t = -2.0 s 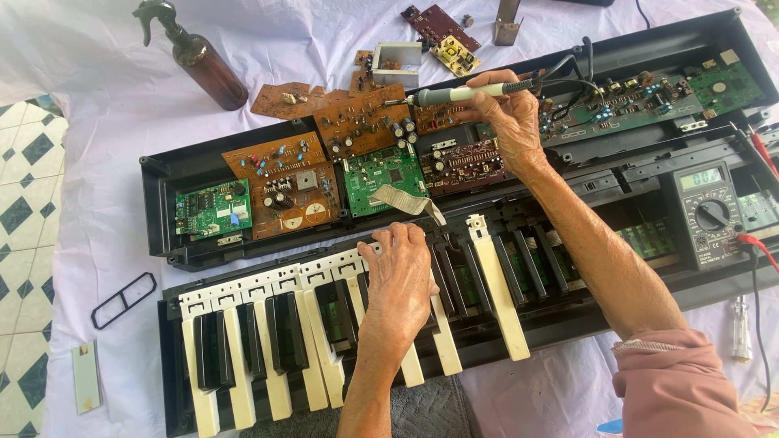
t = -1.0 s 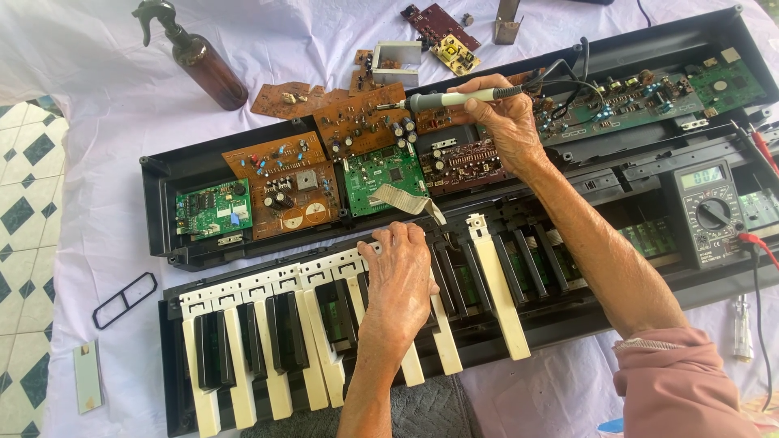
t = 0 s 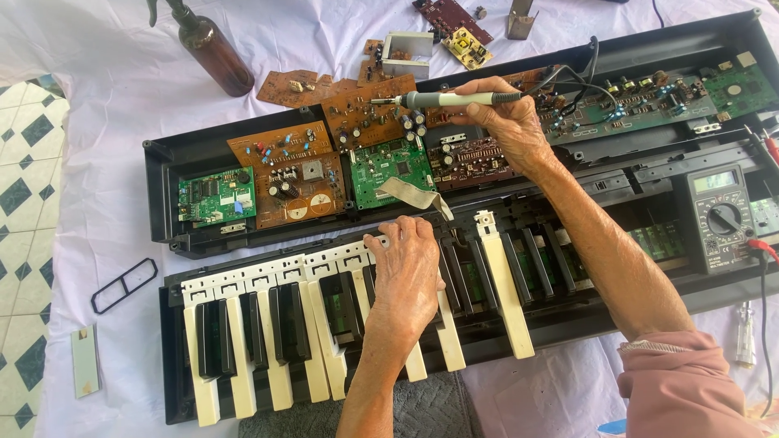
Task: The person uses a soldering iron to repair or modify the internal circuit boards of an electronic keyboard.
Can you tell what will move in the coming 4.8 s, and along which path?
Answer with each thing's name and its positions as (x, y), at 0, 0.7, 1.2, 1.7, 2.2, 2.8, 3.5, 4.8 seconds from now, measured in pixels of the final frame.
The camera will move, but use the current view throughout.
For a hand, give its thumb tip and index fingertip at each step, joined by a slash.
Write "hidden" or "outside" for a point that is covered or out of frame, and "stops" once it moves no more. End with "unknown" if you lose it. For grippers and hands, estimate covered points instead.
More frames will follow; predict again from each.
grey and white soldering iron: (447, 99) (444, 102) (448, 98) (462, 91) (457, 97) (457, 96) (469, 92) (460, 101)
right hand: (470, 114)/(465, 93) (467, 118)/(462, 100) (472, 109)/(467, 89) (493, 88)/(484, 79) (484, 98)/(477, 87) (485, 97)/(478, 85) (499, 87)/(491, 78) (485, 102)/(481, 88)

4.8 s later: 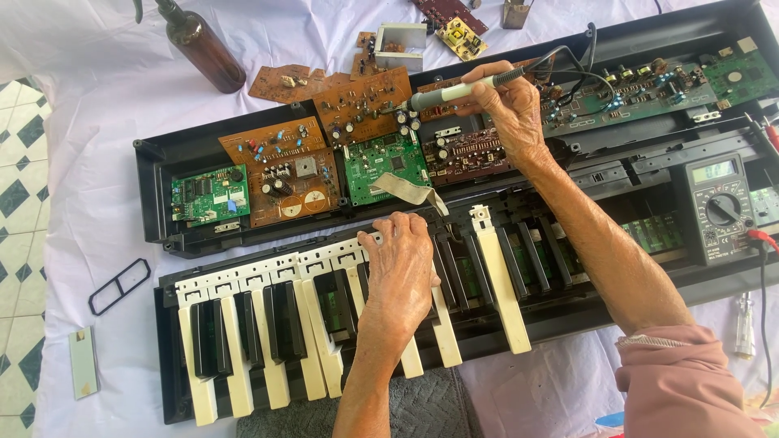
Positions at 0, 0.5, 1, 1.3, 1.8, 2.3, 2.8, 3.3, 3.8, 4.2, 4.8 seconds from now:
grey and white soldering iron: (449, 94) (471, 80) (466, 81) (466, 80) (469, 79) (477, 75) (480, 72) (477, 71) (474, 71) (471, 71) (464, 75)
right hand: (475, 94)/(471, 79) (502, 74)/(497, 63) (496, 74)/(491, 64) (499, 73)/(493, 62) (501, 71)/(497, 60) (511, 68)/(507, 59) (516, 67)/(510, 58) (511, 67)/(507, 56) (507, 68)/(504, 55) (503, 70)/(500, 57) (494, 75)/(489, 60)

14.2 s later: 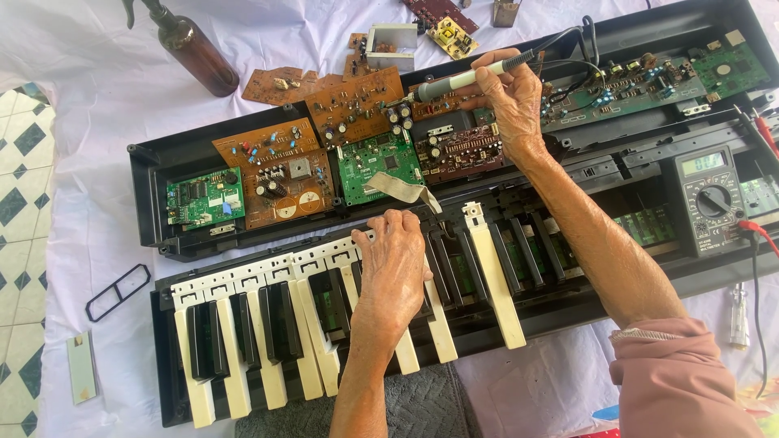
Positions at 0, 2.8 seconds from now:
left hand: (429, 273)/(405, 223) outside

